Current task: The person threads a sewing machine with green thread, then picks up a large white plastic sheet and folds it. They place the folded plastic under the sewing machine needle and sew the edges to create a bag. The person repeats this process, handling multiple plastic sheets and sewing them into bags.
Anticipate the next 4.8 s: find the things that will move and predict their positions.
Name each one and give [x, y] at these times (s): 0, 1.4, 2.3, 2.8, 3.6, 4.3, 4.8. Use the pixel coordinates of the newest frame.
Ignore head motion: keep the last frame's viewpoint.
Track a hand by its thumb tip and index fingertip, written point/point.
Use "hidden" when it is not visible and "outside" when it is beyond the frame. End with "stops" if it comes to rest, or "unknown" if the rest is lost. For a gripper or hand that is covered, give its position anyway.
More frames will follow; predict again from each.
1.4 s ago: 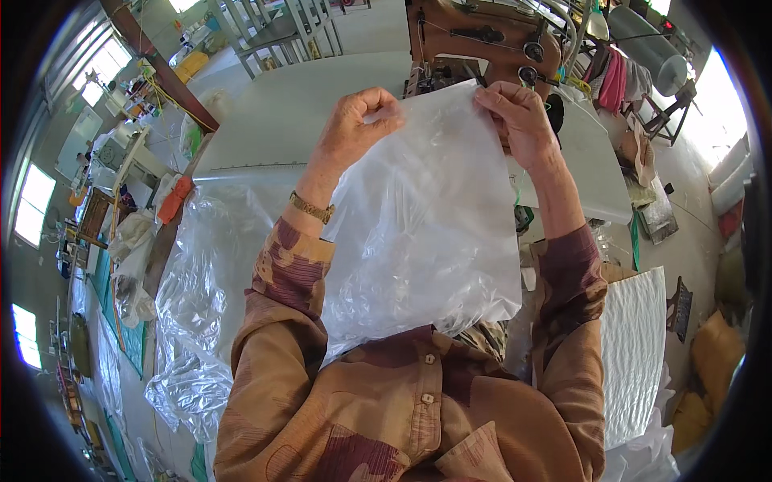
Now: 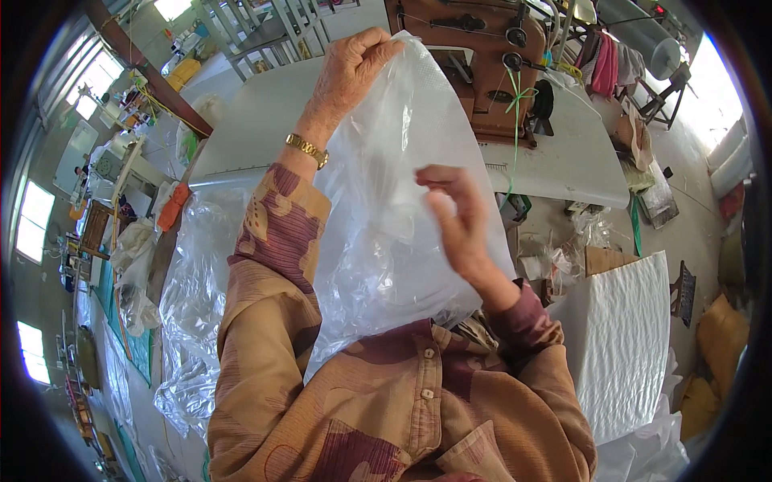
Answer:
translucent white layered plastic sheet: [398, 205] [408, 199] [407, 224] [396, 230] [410, 202] stops
left hand: [404, 47]/[389, 55] [395, 35]/[372, 64] [427, 89]/[411, 112] [427, 100]/[427, 120] [410, 89]/[399, 99] [413, 87]/[410, 91] [399, 88]/[395, 86]
right hand: [423, 208]/[424, 184] [485, 176]/[495, 176] [444, 135]/[445, 120] [443, 155]/[431, 118] [429, 112]/[419, 95] [425, 106]/[421, 100] [421, 105]/[417, 93]

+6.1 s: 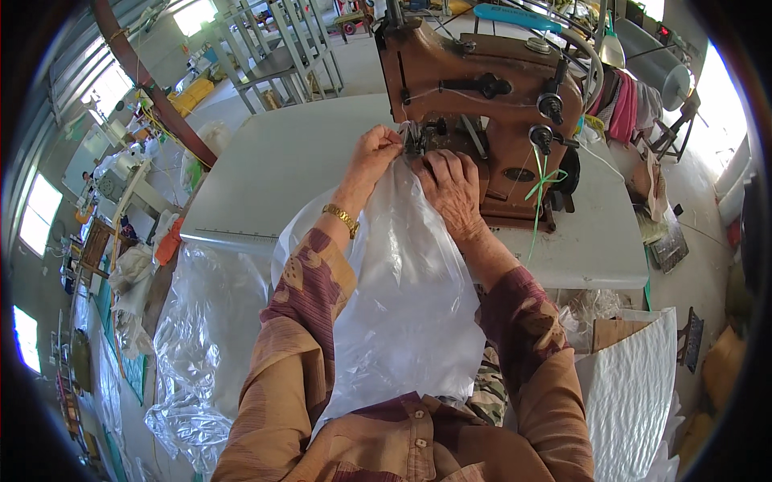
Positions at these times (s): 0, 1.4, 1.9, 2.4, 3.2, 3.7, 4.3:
translucent white layered plastic sheet: [398, 287] [369, 308] [339, 347] [309, 365] [352, 307] [336, 329] [349, 321]
left hand: [400, 145]/[400, 143] [332, 391]/[332, 378] [267, 438]/[257, 434] [207, 450]/[201, 445] [188, 408]/[187, 401] [338, 404]/[338, 371] [360, 385]/[369, 376]
right hand: [426, 181]/[420, 161] [446, 182]/[430, 158] [381, 326]/[377, 317] [344, 341]/[334, 346] [355, 376]/[343, 378] [360, 395]/[360, 393] [374, 379]/[369, 360]

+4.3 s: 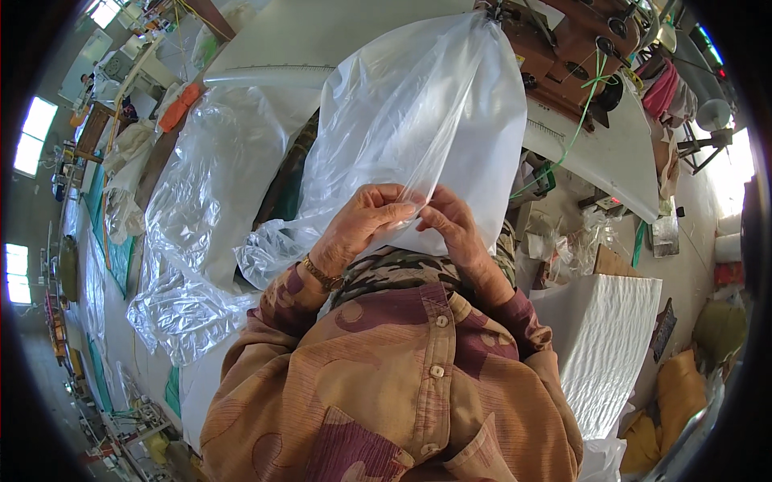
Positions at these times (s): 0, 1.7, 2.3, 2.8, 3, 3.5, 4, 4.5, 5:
translucent white layered plastic sheet: [410, 139] [403, 154] [380, 168] [381, 159] [386, 150] [319, 73] [343, 144] [356, 161] [360, 160]
left hand: [411, 209]/[418, 203] [335, 221]/[337, 221] [407, 263]/[413, 254] [403, 265]/[390, 260] [379, 249]/[370, 250] [297, 177]/[313, 164] [365, 238]/[371, 226] [372, 243]/[383, 217] [377, 238]/[379, 207]
right hand: [423, 208]/[415, 192] [491, 203]/[507, 192] [417, 284]/[429, 278] [400, 301]/[405, 289] [406, 285]/[399, 267] [244, 197]/[234, 179] [450, 128]/[448, 114] [463, 84]/[455, 76] [470, 58]/[487, 61]

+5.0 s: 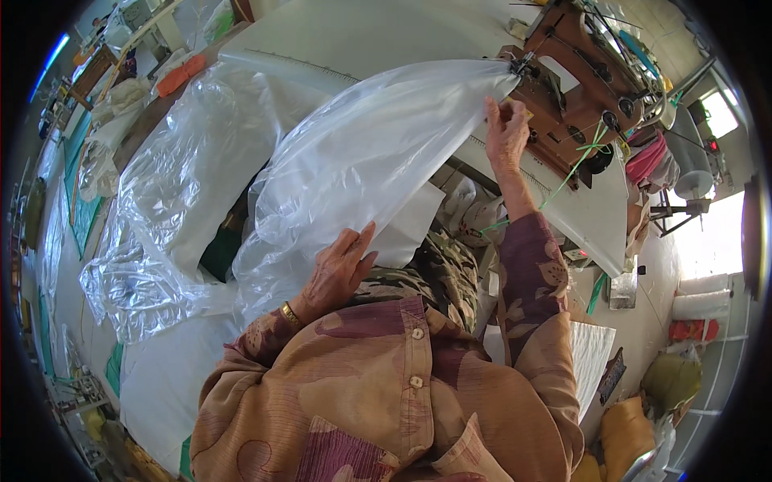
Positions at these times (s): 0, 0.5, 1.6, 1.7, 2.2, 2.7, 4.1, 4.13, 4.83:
translucent white layered plastic sheet: [362, 175] [398, 149] [422, 124] [418, 122] [412, 135] [420, 143] [410, 170] stops
left hand: [364, 253]/[374, 225] [397, 252]/[409, 244] [486, 102]/[490, 99] [495, 101]/[497, 98] [419, 206]/[417, 177] [382, 222]/[373, 221] [348, 209]/[348, 183] [352, 209]/[354, 187] [407, 258]/[402, 257]
right hand: [485, 102]/[498, 108] [486, 105]/[478, 118] [499, 102]/[488, 115] [500, 103]/[488, 114] [467, 150]/[455, 145] [414, 256]/[411, 248] [402, 245]/[397, 256] [401, 245]/[396, 255] [438, 264]/[445, 273]

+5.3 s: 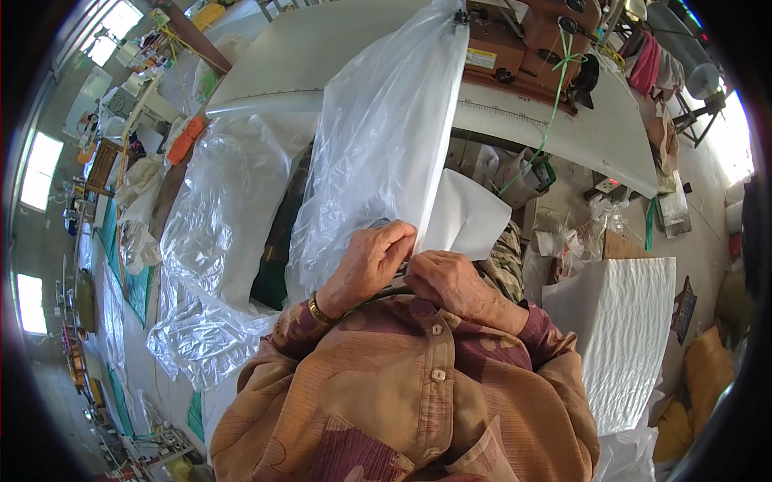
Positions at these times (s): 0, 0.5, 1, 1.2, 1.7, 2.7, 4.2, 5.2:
translucent white layered plastic sheet: [380, 151] [380, 139] [355, 144] [368, 141] [368, 144] [393, 101] [394, 147] [382, 165]
left hand: [412, 242]/[408, 241] [355, 213]/[350, 213] [387, 239]/[387, 234] [402, 241]/[402, 237] [389, 242]/[390, 216] [427, 160]/[439, 151] [406, 209]/[400, 209] [420, 240]/[427, 231]
right hand: [411, 284]/[420, 275] [401, 197]/[412, 172] [345, 212]/[345, 203] [434, 125]/[421, 134] [439, 61]/[435, 79] [447, 59]/[442, 77] [489, 203]/[480, 203] [419, 238]/[412, 238]

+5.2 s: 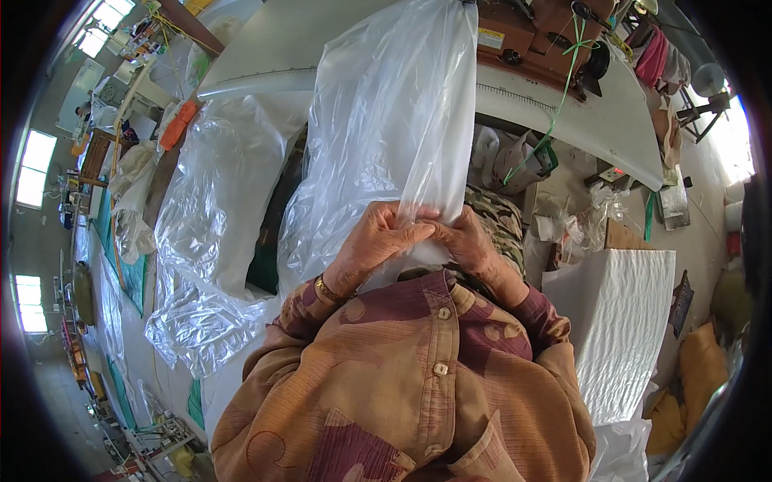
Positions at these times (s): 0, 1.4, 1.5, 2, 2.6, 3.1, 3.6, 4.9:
translucent white layered plastic sheet: [386, 145] [375, 153] [376, 153] [376, 143] [356, 137] [388, 109] [397, 70] [358, 72]
left hand: [426, 226]/[432, 216] [409, 232]/[412, 226] [407, 232]/[409, 227] [377, 221]/[376, 206] [384, 224]/[387, 199] [416, 213]/[425, 204] [435, 134]/[443, 126] [334, 166]/[324, 146]
right hand: [424, 223]/[416, 223] [405, 265]/[417, 259] [403, 266]/[414, 261] [433, 191]/[442, 174] [403, 117]/[398, 126] [454, 42]/[455, 56] [456, 43]/[460, 63] [458, 49]/[455, 55]

